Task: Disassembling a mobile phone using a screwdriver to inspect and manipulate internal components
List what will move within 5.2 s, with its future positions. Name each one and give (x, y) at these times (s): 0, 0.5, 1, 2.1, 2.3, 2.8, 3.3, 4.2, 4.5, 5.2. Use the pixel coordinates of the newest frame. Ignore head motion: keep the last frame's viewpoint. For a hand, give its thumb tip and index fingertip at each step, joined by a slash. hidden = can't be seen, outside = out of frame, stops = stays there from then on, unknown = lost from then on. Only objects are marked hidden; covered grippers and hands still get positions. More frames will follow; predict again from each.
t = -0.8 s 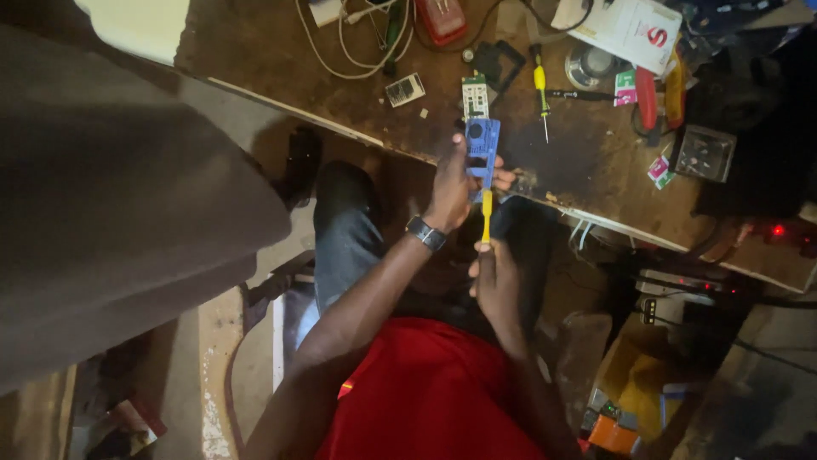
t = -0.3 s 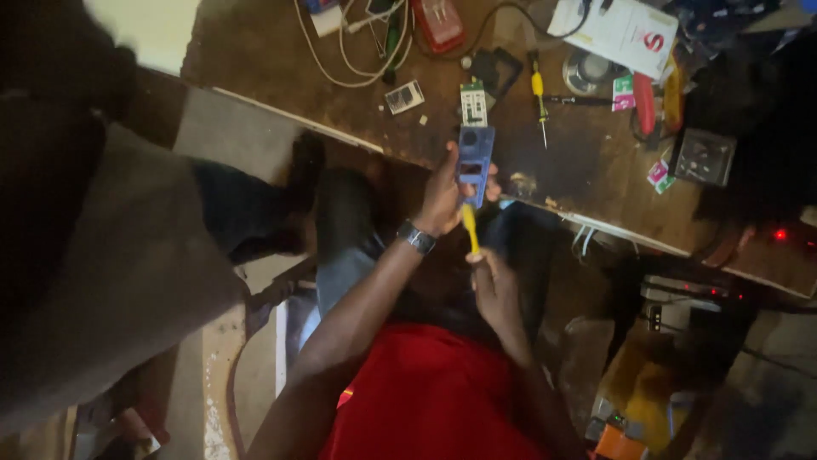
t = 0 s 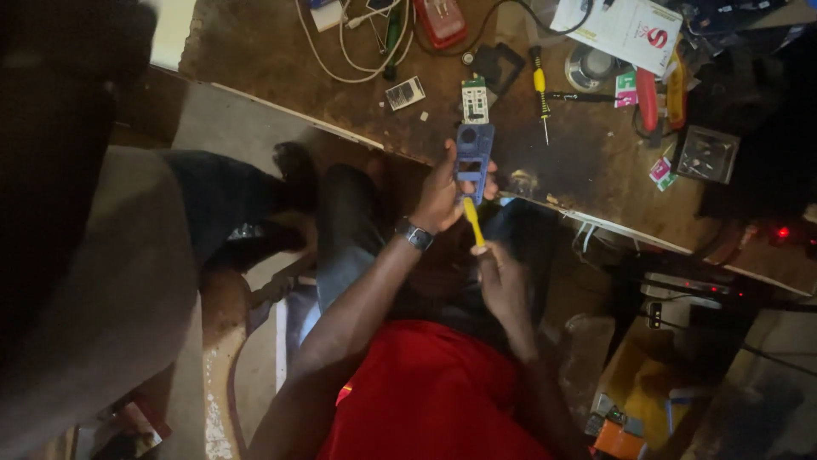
blue phone housing: (474, 162) (474, 162) (477, 157) (475, 183) (473, 187) (453, 200) (410, 201) (277, 242) (276, 231) (364, 157)
yellow cleaning brush: (475, 226) (463, 215) (469, 201) (518, 183) (506, 187) (491, 198) (424, 215) (328, 255) (333, 251) (410, 201)
left hand: (449, 143)/(491, 163) (449, 146)/(490, 163) (450, 141)/(495, 153) (452, 156)/(490, 174) (450, 160)/(487, 177) (428, 176)/(463, 177) (373, 188)/(404, 187) (238, 251)/(278, 223) (234, 239)/(268, 209) (320, 147)/(367, 135)
right hand: (481, 251)/(472, 251) (469, 241)/(460, 240) (474, 229)/(464, 232) (513, 220)/(515, 206) (510, 222)/(511, 205) (495, 232)/(496, 214) (438, 242)/(435, 224) (359, 271)/(349, 253) (360, 269)/(351, 249) (427, 227)/(424, 208)

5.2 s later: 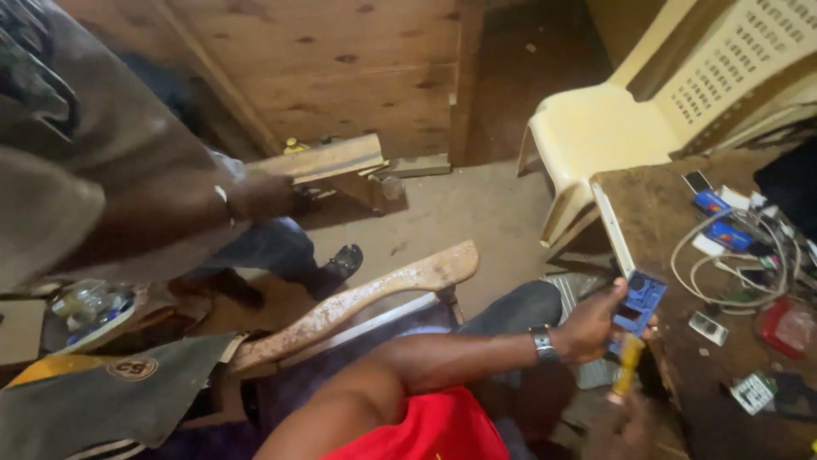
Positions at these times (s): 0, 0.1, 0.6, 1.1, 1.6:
blue phone housing: (634, 312) (651, 324) (689, 371) (657, 370) (655, 401)
yellow cleaning brush: (627, 367) (628, 372) (662, 419) outside outside
left hand: (622, 277)/(654, 306) (638, 295)/(668, 327) (675, 330)/(715, 371) (662, 342)/(678, 375) (668, 382)/(667, 393)
right hand: (617, 394)/(626, 383) (624, 409)/(633, 399) (659, 454)/(667, 440) outside outside

